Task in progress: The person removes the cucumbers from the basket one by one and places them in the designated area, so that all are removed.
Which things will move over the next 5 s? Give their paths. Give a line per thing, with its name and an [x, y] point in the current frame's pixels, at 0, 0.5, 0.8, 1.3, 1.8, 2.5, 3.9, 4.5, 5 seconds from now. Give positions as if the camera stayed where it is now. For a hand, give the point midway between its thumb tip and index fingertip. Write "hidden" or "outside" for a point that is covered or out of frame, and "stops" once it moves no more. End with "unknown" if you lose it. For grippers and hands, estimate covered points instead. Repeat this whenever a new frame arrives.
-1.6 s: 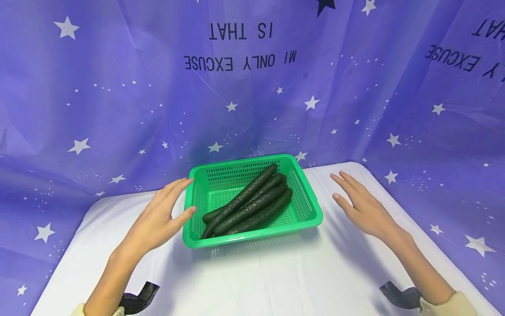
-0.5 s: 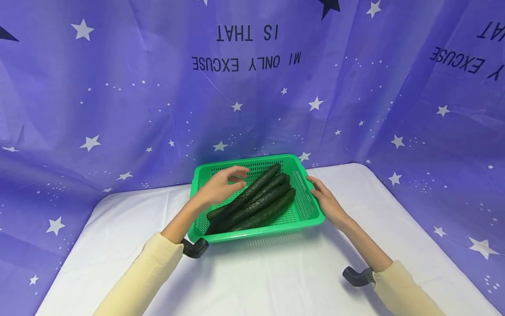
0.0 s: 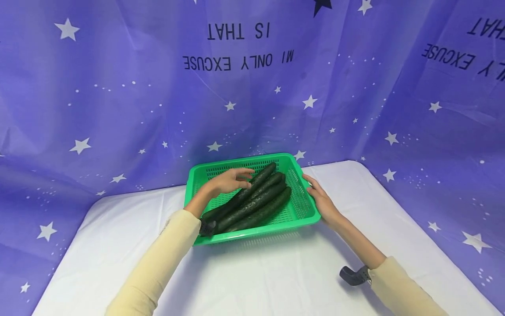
long dark green cucumber: [240, 196] [242, 194] [242, 193] [236, 183] [215, 168] [175, 185] [155, 247] [156, 246] [160, 242]
left hand: [251, 178] [252, 182] [252, 183] [246, 168] [226, 147] [181, 158] [157, 219] [158, 220] [153, 203]

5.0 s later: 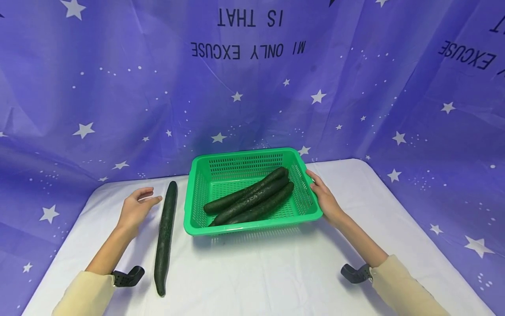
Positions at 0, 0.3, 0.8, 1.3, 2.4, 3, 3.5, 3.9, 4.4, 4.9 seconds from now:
short dark green cucumber: [252, 200] [252, 200] [252, 200] [254, 199] [246, 183] [186, 180] [150, 210] [149, 223] [149, 228] [150, 230]
left hand: [155, 193] [178, 178] [241, 191] [258, 194] [249, 178] [188, 169] [152, 196] [149, 210] [149, 216] [150, 218]

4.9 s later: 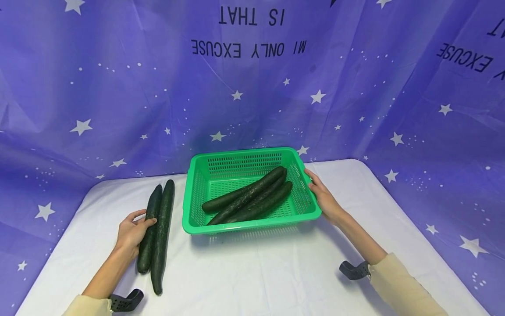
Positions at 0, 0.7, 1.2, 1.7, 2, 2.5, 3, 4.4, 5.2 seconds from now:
tapered dark green cucumber: [263, 205] [263, 205] [263, 205] [263, 205] [263, 205] [266, 204] [266, 203] [169, 203] [133, 230]
left hand: [148, 216] [161, 188] [222, 186] [260, 198] [264, 199] [265, 204] [265, 204] [175, 181] [133, 212]

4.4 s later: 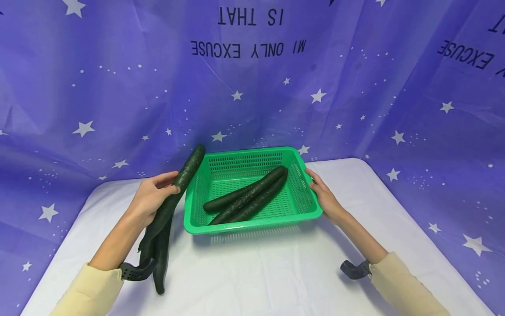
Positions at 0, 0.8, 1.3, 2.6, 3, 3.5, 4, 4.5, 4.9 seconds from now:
tapered dark green cucumber: [170, 203] [135, 231] [135, 236] stops
left hand: [176, 181] [135, 212] [134, 218] [183, 176] [228, 166] [259, 172] [266, 177] [264, 182] [262, 184]

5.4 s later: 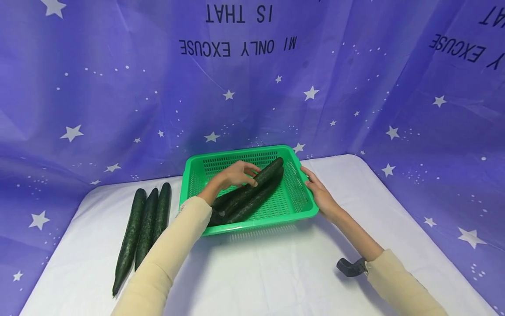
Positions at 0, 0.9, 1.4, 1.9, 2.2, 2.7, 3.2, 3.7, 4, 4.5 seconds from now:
thick dark green cucumber: [245, 191] [230, 161] [174, 153] [120, 200] [110, 224] [113, 242] stops
left hand: [258, 178] [234, 138] [171, 128] [119, 164] [112, 187] [117, 207] [116, 212] [116, 213] [116, 201] [152, 172]

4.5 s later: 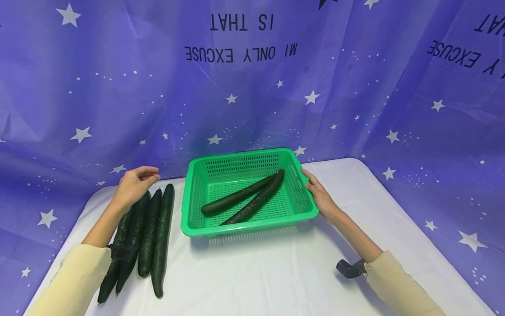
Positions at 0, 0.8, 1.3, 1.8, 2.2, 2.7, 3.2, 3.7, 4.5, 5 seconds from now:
pointed dark green cucumber: [239, 195] [239, 195] [239, 195] [239, 195] [240, 195] [242, 183] [236, 169] [212, 159] [151, 176] [109, 215]
left hand: [157, 173] [222, 163] [244, 178] [247, 187] [247, 190] [245, 178] [238, 163] [212, 150] [148, 163] [108, 199]

